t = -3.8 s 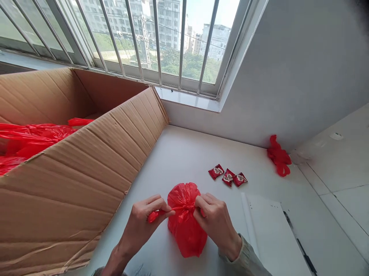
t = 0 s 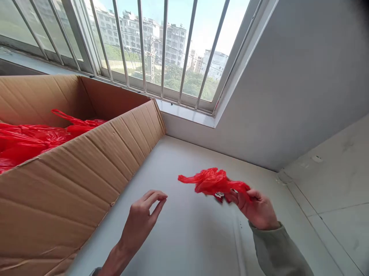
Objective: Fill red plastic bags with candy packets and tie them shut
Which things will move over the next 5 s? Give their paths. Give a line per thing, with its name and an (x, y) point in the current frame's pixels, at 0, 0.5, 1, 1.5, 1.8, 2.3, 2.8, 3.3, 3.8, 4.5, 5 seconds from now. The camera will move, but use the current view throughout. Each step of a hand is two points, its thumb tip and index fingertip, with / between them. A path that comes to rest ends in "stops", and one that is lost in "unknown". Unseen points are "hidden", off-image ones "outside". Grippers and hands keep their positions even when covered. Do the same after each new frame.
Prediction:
red plastic bag of candy: (213, 182) (168, 231) (169, 220) (174, 232) (174, 226) (174, 225) (173, 222) (178, 222) (175, 218) (169, 219) (176, 230)
left hand: (166, 199)/(167, 202) (167, 232)/(182, 224) (148, 200)/(145, 209) (165, 234)/(176, 218) (169, 218)/(172, 216) (165, 210)/(162, 214) (158, 202)/(154, 213) (170, 220)/(176, 210) (150, 204)/(160, 205) (131, 219)/(148, 226) (126, 227)/(134, 256)
right hand: (245, 193)/(236, 184) (195, 229)/(195, 218) (200, 223)/(203, 230) (187, 225)/(184, 210) (185, 219)/(180, 217) (190, 210)/(189, 222) (195, 210)/(194, 222) (190, 216)/(188, 208) (207, 208)/(206, 210) (204, 246)/(203, 245) (197, 248)/(204, 231)

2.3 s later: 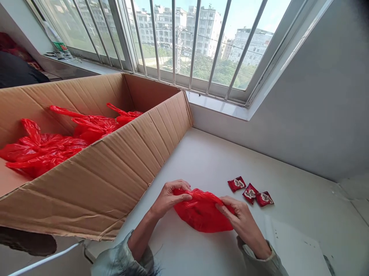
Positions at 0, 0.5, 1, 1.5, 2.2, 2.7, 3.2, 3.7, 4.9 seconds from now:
red plastic bag of candy: (203, 212) (203, 209) (208, 211) (206, 207) (202, 208) (208, 220) (208, 225) (211, 225) (206, 219)
left hand: (193, 196)/(190, 199) (187, 188)/(183, 196) (198, 206)/(204, 198) (181, 188)/(190, 191) (168, 199)/(182, 208) (165, 205)/(171, 231) (166, 200)/(176, 224) (185, 206)/(196, 210) (185, 205)/(189, 197)
right hand: (217, 201)/(215, 212) (223, 202)/(221, 213) (218, 207)/(216, 198) (238, 203)/(236, 205) (237, 241)/(234, 239) (224, 239)/(232, 224) (218, 272)/(224, 236) (218, 263)/(224, 222) (212, 232)/(207, 240)

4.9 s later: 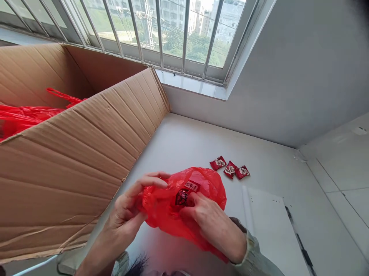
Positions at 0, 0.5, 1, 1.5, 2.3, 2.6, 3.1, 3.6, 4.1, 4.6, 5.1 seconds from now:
red plastic bag of candy: (184, 205) (189, 213) (191, 215) (187, 210) (188, 211) (187, 210) (184, 210) (186, 206) (191, 211) (193, 204) (205, 208)
red candy packet with white label: hidden hidden (191, 189) (191, 189) (191, 189) (190, 190) (188, 199) (191, 185) (193, 188) stops
left hand: (157, 198)/(161, 189) (154, 224)/(156, 225) (162, 217)/(162, 212) (161, 216)/(159, 214) (165, 219)/(159, 214) (165, 221)/(158, 215) (165, 218)/(160, 215) (164, 215)/(159, 211) (160, 206)/(170, 199) unknown
right hand: (193, 215)/(189, 223) (198, 205)/(186, 197) (219, 207)/(199, 198) (196, 207)/(188, 199) (200, 195)/(191, 191) (199, 195)/(193, 198) (201, 201)/(195, 206) (202, 190)/(195, 194) (215, 225)/(210, 209) (230, 222)/(220, 226) (254, 260)/(258, 256)

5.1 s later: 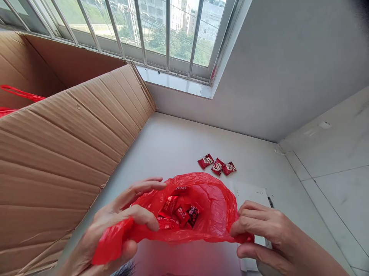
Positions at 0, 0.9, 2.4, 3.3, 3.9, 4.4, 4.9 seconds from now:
red plastic bag of candy: (187, 211) (188, 221) (181, 216) (174, 202) (182, 200) (186, 210) (186, 200)
left hand: (135, 244)/(156, 235) (145, 238)/(158, 222) (134, 229)/(152, 194) (133, 171)/(139, 161) (156, 224)/(153, 165) (168, 203)/(187, 190) (165, 199)/(161, 196)
right hand: (235, 256)/(240, 252) (235, 166)/(232, 160) (223, 227)/(211, 212) (284, 190)/(304, 182) (214, 272)/(214, 182) (200, 197)/(175, 184) (214, 202)/(222, 153)

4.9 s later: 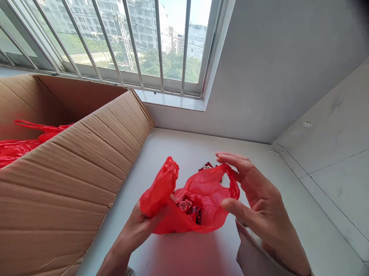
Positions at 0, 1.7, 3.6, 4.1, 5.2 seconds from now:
red plastic bag of candy: (193, 205) (187, 230) (181, 231) (183, 218) (179, 218)
right hand: (216, 203)/(217, 160) (196, 211)/(191, 206) (189, 214)/(187, 217) (211, 197)/(218, 211) (190, 182)/(198, 195)

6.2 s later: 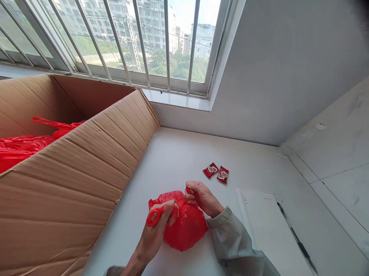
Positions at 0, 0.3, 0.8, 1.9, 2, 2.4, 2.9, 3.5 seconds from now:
red plastic bag of candy: (182, 222) (179, 220) (181, 223) (182, 225) (181, 224) (179, 226) (175, 221) (170, 228)
left hand: (171, 200)/(170, 219) (183, 206)/(177, 205) (181, 216)/(181, 220) (179, 218)/(171, 227) (176, 217)/(174, 228) (171, 216)/(181, 213) (166, 213)/(164, 222) (161, 252)/(156, 221)
right hand: (186, 183)/(194, 193) (189, 199)/(202, 206) (183, 206)/(169, 201) (188, 203)/(181, 209) (184, 202)/(174, 207) (184, 208)/(174, 213) (195, 207)/(194, 208) (177, 225)/(177, 209)

